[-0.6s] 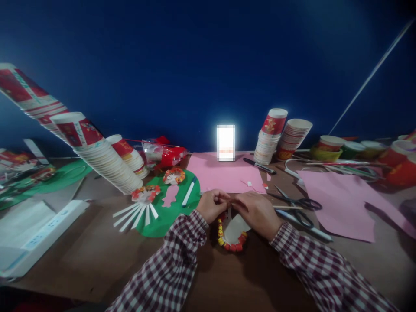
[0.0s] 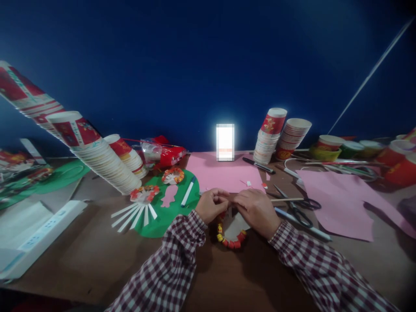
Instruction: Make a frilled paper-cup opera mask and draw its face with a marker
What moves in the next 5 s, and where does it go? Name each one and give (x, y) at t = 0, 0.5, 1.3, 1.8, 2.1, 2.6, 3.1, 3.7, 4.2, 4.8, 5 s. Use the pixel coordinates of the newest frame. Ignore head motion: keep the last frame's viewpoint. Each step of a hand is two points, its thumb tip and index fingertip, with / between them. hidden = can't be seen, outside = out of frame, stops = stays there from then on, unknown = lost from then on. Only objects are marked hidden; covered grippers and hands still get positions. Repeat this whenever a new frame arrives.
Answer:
thin wooden stick: (275, 200) (275, 200) (277, 204) (276, 204) (277, 205) (279, 210) (279, 210) (274, 204) (271, 199) stops
left hand: (231, 205)/(229, 196) (232, 204)/(228, 197) (231, 203)/(231, 198) (230, 203)/(228, 196) (230, 204)/(228, 197) (230, 202)/(230, 197) (229, 202)/(230, 208) (229, 207)/(230, 211) (228, 208)/(228, 207) stops

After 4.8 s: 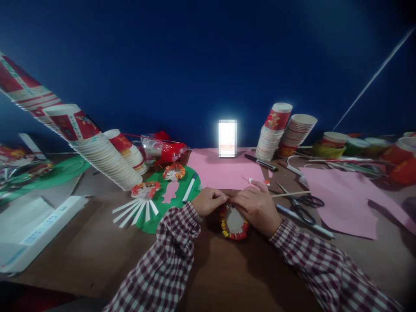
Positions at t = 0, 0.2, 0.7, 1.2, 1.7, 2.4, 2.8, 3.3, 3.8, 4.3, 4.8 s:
frilled paper-cup mask with white flap: (234, 222) (233, 223) (233, 222) (231, 224) (232, 222) (233, 219) (235, 218) (233, 219) (233, 215) (235, 205) (235, 205)
thin wooden stick: (275, 196) (276, 197) (275, 199) (274, 200) (275, 198) (274, 197) (275, 197) (273, 197) (263, 187) (255, 163) (255, 165)
left hand: (229, 200)/(229, 203) (229, 199)/(230, 203) (229, 201)/(229, 207) (228, 204)/(230, 207) (229, 205)/(230, 208) (227, 201)/(232, 201) (227, 203)/(225, 213) (226, 203)/(228, 209) (231, 205)/(230, 204) (230, 203)/(227, 199) (231, 204)/(226, 200)
right hand: (234, 202)/(232, 203) (235, 202)/(233, 203) (234, 202)/(233, 204) (233, 203)/(233, 205) (234, 203)/(234, 203) (235, 202)/(234, 203) (234, 202)/(233, 203) (234, 202)/(234, 205) (244, 198)/(239, 189) (239, 197)/(235, 189) (234, 207)/(230, 202)

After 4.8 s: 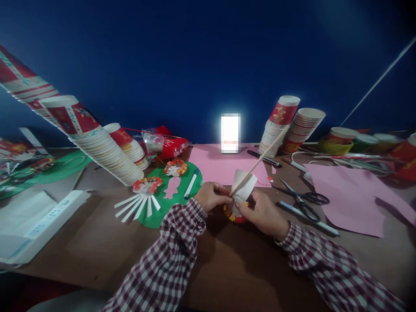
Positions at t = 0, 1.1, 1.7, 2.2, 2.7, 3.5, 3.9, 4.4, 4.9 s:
frilled paper-cup mask with white flap: (238, 201) (240, 199) (237, 209) (235, 211) (233, 206) (234, 210) stops
thin wooden stick: (259, 160) (257, 158) (268, 178) (275, 173) (279, 187) (273, 181) stops
left hand: (233, 201)/(228, 196) (235, 199)/(230, 195) (233, 203)/(231, 199) (231, 208)/(234, 196) (230, 200)/(230, 187) (231, 199)/(233, 196) (230, 200)/(235, 195) (231, 203)/(233, 195) (228, 202)/(232, 199)
right hand: (237, 203)/(233, 198) (235, 203)/(231, 198) (256, 180)/(250, 173) (289, 162)/(273, 169) (276, 173)/(285, 163) (239, 198)/(237, 192) (237, 200)/(236, 194) (239, 198)/(234, 193) (238, 201)/(235, 197)

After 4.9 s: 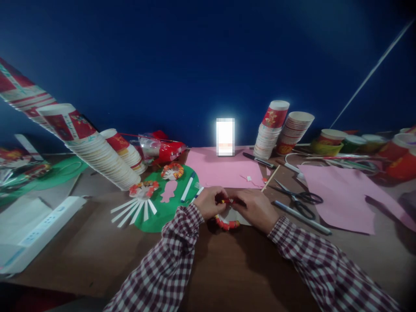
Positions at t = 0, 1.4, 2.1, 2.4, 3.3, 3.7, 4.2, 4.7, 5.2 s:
frilled paper-cup mask with white flap: (229, 215) (230, 216) (232, 218) (229, 217) (229, 221) (230, 219) (227, 223) (226, 223) (228, 214)
left hand: (224, 205)/(227, 201) (230, 206)/(230, 198) (233, 205)/(231, 194) (224, 196)/(224, 193) (207, 218)/(220, 211) (214, 228)/(224, 224) (214, 237)/(219, 232) (219, 240)/(219, 242) (216, 224)/(217, 223)

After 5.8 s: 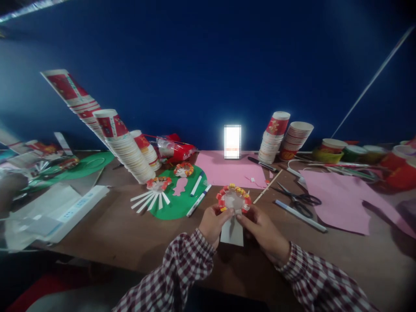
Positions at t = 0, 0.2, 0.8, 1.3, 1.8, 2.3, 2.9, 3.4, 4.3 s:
frilled paper-cup mask with white flap: (233, 206) (233, 206) (235, 207) (236, 207) (237, 205) (235, 203) (243, 189) (227, 184) (224, 179)
black scissors: (299, 200) (299, 200) (299, 200) (299, 200) (299, 200) (299, 200) (299, 200) (292, 196) (276, 216)
left hand: (236, 209)/(236, 205) (236, 209)/(234, 203) (240, 210)/(236, 204) (239, 209)/(234, 204) (238, 207)/(235, 203) (236, 202)/(235, 202) (243, 193)/(242, 193) (231, 188)/(229, 190) (228, 187)/(226, 184)
right hand: (237, 215)/(235, 209) (237, 212)/(233, 209) (240, 206)/(234, 204) (239, 206)/(234, 202) (238, 205)/(235, 203) (237, 206)/(233, 201) (245, 190)/(241, 190) (297, 203)/(296, 201) (274, 223)/(266, 206)

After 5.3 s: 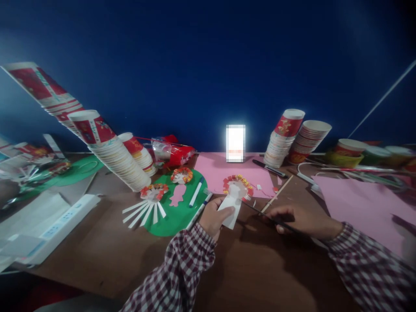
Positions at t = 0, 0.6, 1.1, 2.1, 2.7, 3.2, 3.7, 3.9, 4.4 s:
frilled paper-cup mask with white flap: (235, 195) (239, 199) (241, 201) (242, 205) stops
left hand: (238, 207)/(234, 200) (240, 212)/(238, 204) (244, 216)/(242, 209) (243, 210)/(244, 212) stops
right hand: (276, 230)/(264, 220) (277, 231)/(264, 223) (276, 232)/(264, 224) (277, 235)/(264, 227) (276, 235)/(264, 229) stops

